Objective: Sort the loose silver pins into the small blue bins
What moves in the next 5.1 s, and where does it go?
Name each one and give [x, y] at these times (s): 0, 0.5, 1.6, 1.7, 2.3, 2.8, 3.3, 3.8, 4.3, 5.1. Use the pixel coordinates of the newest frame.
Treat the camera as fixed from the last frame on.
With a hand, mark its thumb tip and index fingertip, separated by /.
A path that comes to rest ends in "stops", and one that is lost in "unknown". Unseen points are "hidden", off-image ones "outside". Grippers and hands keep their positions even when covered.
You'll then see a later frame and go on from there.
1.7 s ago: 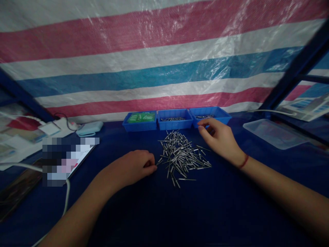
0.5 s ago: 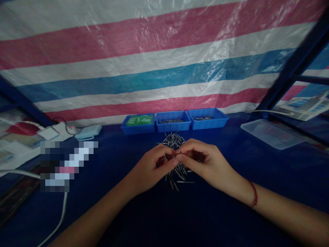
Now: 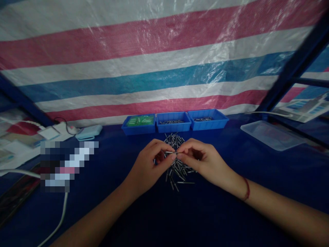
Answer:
silver pin: [174, 152] [180, 147] hidden hidden hidden hidden hidden hidden hidden hidden
silver pin: hidden hidden [149, 167] [149, 168] [167, 155] [176, 156] [175, 157] [174, 158] hidden hidden
left hand: [174, 156]/[174, 154] [172, 152]/[170, 154] [151, 178]/[142, 178] [148, 175]/[144, 177] [165, 160]/[164, 166] [178, 165]/[177, 164] [175, 161]/[175, 162] [176, 160]/[173, 160] [173, 158]/[170, 143] [166, 165]/[163, 163]
right hand: [178, 156]/[177, 155] [183, 145]/[182, 150] [202, 129]/[199, 128] [200, 130]/[197, 130] [177, 159]/[174, 156] [178, 157]/[178, 159] [180, 159]/[179, 160] [177, 162]/[174, 162] [215, 114]/[213, 116] [197, 134]/[194, 136]

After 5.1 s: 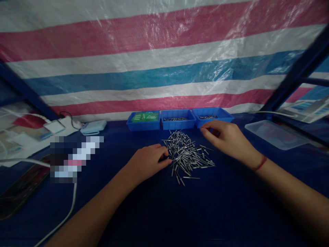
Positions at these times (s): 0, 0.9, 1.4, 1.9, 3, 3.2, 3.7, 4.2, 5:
silver pin: hidden [179, 150] [189, 149] [185, 151] [181, 149] [181, 149] [202, 116] [209, 117] hidden
left hand: [171, 160]/[168, 158] [178, 143]/[178, 147] [181, 151]/[184, 153] [185, 155]/[186, 156] [182, 153]/[184, 151] [183, 152]/[184, 150] [181, 149]/[181, 138] [171, 156]/[175, 154] [168, 148]/[166, 152]
right hand: [203, 130]/[200, 132] [183, 158]/[180, 165] [192, 152]/[191, 155] [190, 150]/[188, 153] [190, 150]/[189, 152] [188, 152]/[185, 151] [209, 119]/[205, 120] [215, 120]/[212, 119] [190, 151]/[183, 146]

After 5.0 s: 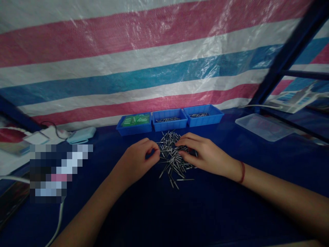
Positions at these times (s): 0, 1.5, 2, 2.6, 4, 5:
silver pin: [161, 151] [175, 155] [174, 149] [183, 143] hidden hidden
silver pin: hidden hidden hidden hidden [175, 156] [171, 150]
left hand: [159, 152]/[158, 156] [170, 154]/[173, 154] [167, 151]/[171, 150] [166, 150]/[169, 152] [173, 157]/[173, 161] [171, 153]/[172, 150]
right hand: [181, 154]/[175, 149] [176, 160]/[173, 164] [179, 153]/[177, 153] [190, 144]/[187, 147] [179, 155]/[178, 156] [181, 153]/[179, 155]

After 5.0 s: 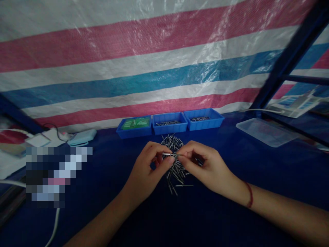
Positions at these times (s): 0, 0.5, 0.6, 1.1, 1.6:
silver pin: [170, 154] [168, 156] [171, 151] [203, 118] hidden
left hand: [170, 157]/[171, 155] [170, 157]/[167, 161] [170, 158]/[169, 162] [171, 157]/[172, 161] [164, 167]/[165, 165]
right hand: [180, 158]/[178, 160] [177, 162]/[173, 165] [180, 153]/[177, 159] [209, 117]/[210, 122] [196, 133]/[196, 138]

